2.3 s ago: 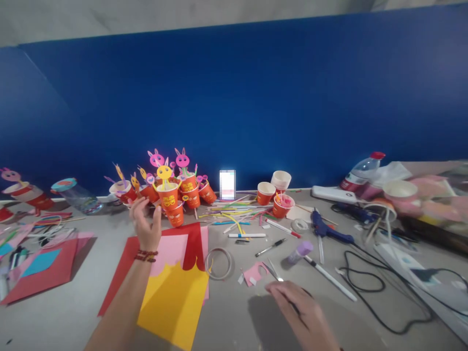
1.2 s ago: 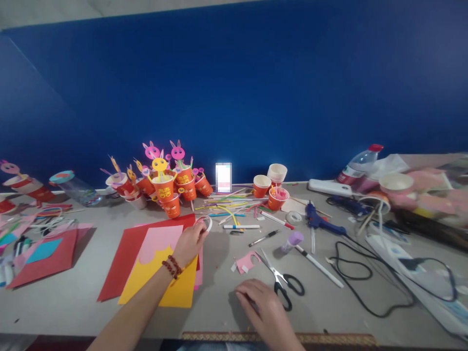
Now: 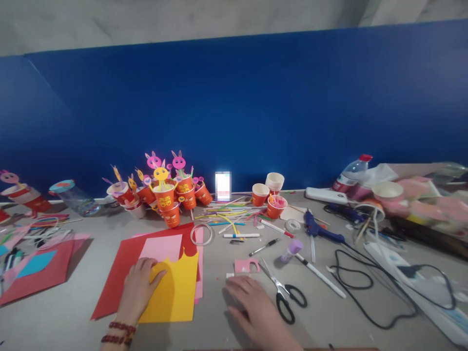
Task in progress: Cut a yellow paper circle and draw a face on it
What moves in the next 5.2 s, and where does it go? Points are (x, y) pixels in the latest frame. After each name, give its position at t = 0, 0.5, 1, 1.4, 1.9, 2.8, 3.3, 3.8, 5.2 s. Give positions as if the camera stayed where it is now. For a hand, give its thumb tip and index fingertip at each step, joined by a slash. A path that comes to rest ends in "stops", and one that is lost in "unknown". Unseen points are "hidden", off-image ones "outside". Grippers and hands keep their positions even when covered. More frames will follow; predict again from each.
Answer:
yellow paper sheet: (170, 290) (170, 289) (167, 291) (152, 296) (157, 287) (174, 304) (202, 328) (211, 327) (231, 300)
black-handled scissors: (281, 289) (281, 289) (281, 289) (281, 289) (281, 289) (289, 283) (292, 271) stops
pink paper scrap: (246, 265) (246, 265) (246, 265) (246, 265) (254, 247) (258, 259) (264, 253) (256, 236) (256, 236)
left hand: (163, 268)/(158, 264) (167, 269)/(162, 262) (161, 264)/(157, 264) (155, 256)/(153, 260) (155, 249)/(154, 252) (175, 256)/(164, 266) (220, 274)/(205, 280) (234, 285)/(220, 282) (237, 326)/(245, 289)
right hand: (233, 311)/(224, 290) (214, 335)/(206, 285) (210, 314)/(206, 277) (204, 311)/(204, 270) (231, 296)/(234, 261) (280, 308)/(264, 290) (256, 293)/(251, 267) (241, 293)/(238, 265) (307, 314)/(292, 299)

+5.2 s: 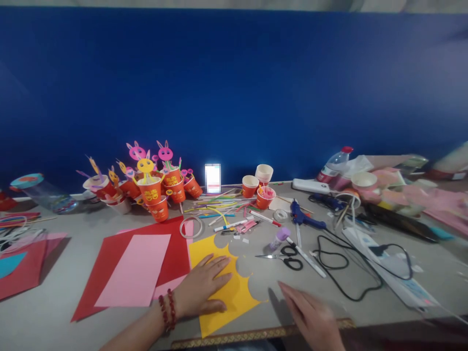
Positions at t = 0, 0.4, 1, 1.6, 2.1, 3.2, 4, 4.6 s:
small clear tape roll: (281, 215) (281, 215) (280, 217) (253, 237) (220, 264) (222, 267) stops
right hand: (292, 295)/(279, 283) (194, 278)/(193, 241) (284, 212)/(285, 208) (257, 239)/(256, 220) (226, 275)/(226, 245) (235, 273)/(234, 266) (240, 263)/(235, 266) (239, 263)/(236, 268)

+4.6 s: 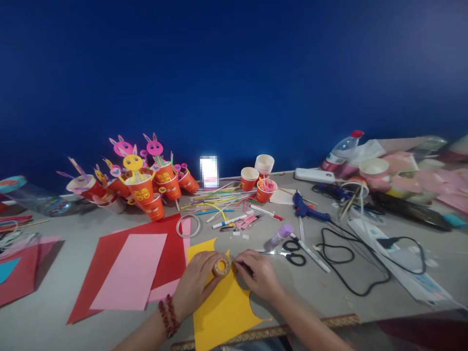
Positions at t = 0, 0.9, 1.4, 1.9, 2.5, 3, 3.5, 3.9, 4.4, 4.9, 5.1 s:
black pen: (229, 228) (229, 228) (229, 228) (229, 228) (229, 230) (245, 228) (237, 236) (226, 234) (221, 236) (227, 235) (233, 239)
left hand: (222, 276)/(224, 258) (220, 281)/(223, 257) (214, 282)/(227, 274) (212, 276)/(223, 274) (211, 277)/(221, 274) (213, 281)/(225, 275) (219, 274)/(225, 273) stops
right hand: (239, 263)/(235, 267) (239, 262)/(236, 267) (291, 250)/(286, 247) (287, 208)/(284, 209) (248, 224)/(239, 224) (240, 231)/(239, 230) (231, 238)/(232, 239) (222, 234)/(225, 240) (219, 237)/(220, 242) (225, 238)/(226, 242) (230, 239)/(231, 245)

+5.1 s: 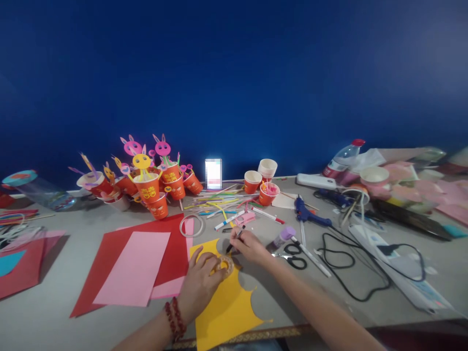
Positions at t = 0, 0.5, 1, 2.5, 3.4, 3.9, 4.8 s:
black pen: (235, 240) (248, 259) (250, 285) (252, 281) (237, 304) (231, 304) (236, 267)
right hand: (233, 240)/(234, 245) (244, 257)/(244, 264) (246, 279)/(243, 288) (247, 277)/(245, 285) (234, 296)/(226, 301) (230, 296)/(226, 305) (234, 274)/(222, 260)

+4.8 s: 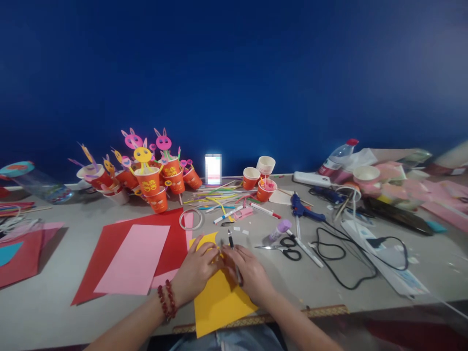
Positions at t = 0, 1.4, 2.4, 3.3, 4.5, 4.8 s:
black pen: (234, 257) (208, 238) (201, 251) (204, 245) (227, 234) (236, 237)
left hand: (215, 264)/(226, 261) (231, 297)/(230, 275) (235, 297)/(228, 277) (235, 298)/(230, 288) (232, 298)/(227, 276) (230, 298)/(226, 274)
right hand: (233, 264)/(221, 251) (206, 244)/(209, 253) (208, 259)/(209, 263) (207, 250)/(210, 256) (226, 235)/(225, 244) (233, 238)/(236, 249)

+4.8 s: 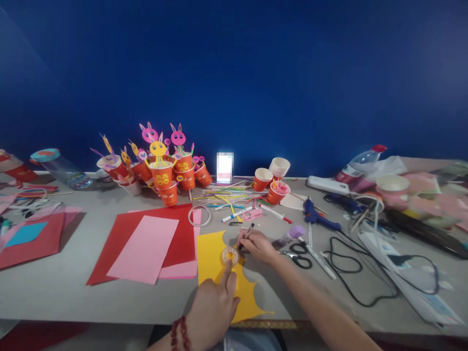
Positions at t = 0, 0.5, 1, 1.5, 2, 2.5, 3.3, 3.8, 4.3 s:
yellow paper sheet: (225, 278) (225, 278) (225, 278) (225, 278) (225, 278) (223, 284) (223, 278) (227, 220) (215, 227)
small clear tape roll: (230, 256) (231, 256) (192, 217) (202, 215) (201, 217) (201, 217) (201, 217) hidden hidden
black pen: (245, 238) (264, 268) (257, 274) (274, 260) (268, 254) (274, 263) (286, 281) (286, 281) (271, 259)
left hand: (235, 298)/(232, 273) (221, 268)/(233, 261) (191, 220)/(193, 219) (199, 216)/(202, 217) (227, 270)/(224, 236) (223, 259)/(225, 247) (219, 247)/(218, 237) (191, 223)/(177, 197) unknown
right hand: (241, 239)/(244, 250) (259, 265)/(249, 255) (263, 267)/(251, 257) (272, 263)/(264, 250) (272, 267)/(260, 256) (246, 263)/(243, 252) (238, 269)/(240, 243) (244, 239)/(244, 235) (272, 259)/(268, 262)

